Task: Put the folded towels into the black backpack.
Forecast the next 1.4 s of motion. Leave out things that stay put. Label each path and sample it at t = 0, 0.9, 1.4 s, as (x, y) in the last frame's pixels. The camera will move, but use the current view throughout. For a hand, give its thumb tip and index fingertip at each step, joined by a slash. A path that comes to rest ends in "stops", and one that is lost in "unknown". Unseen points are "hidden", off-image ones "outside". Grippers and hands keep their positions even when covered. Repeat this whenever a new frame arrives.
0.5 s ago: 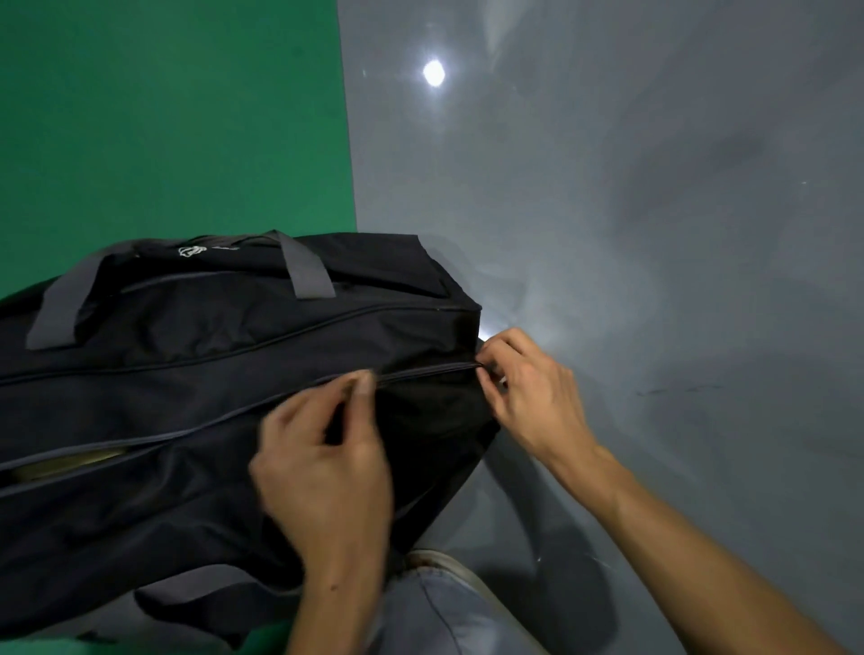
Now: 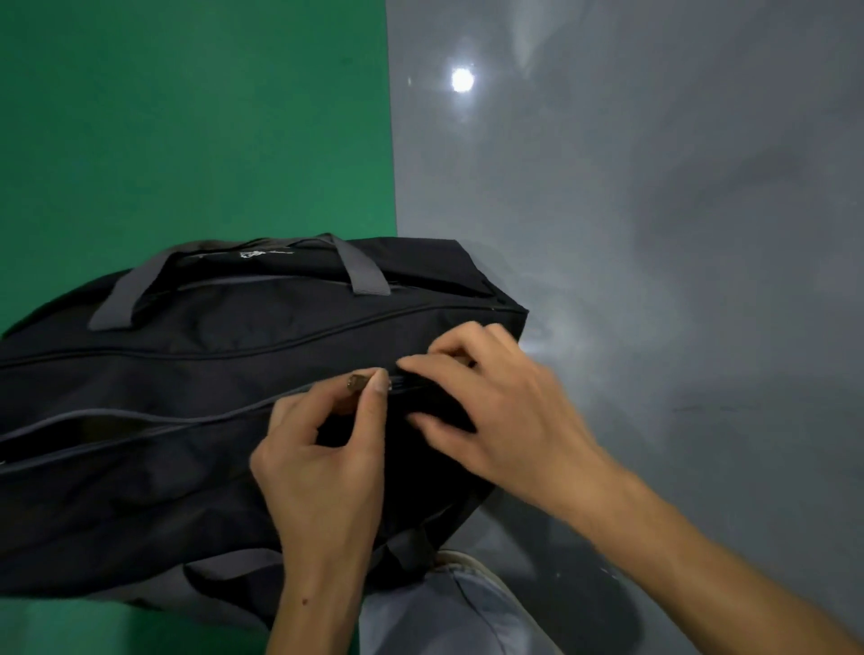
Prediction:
black bag with gray handles: (243, 416) (211, 448) (221, 453)
left hand: (374, 379)/(370, 374) (72, 455)/(73, 464) outside
right hand: (424, 408)/(417, 359) (136, 467)/(126, 426) (153, 437)/(159, 421)

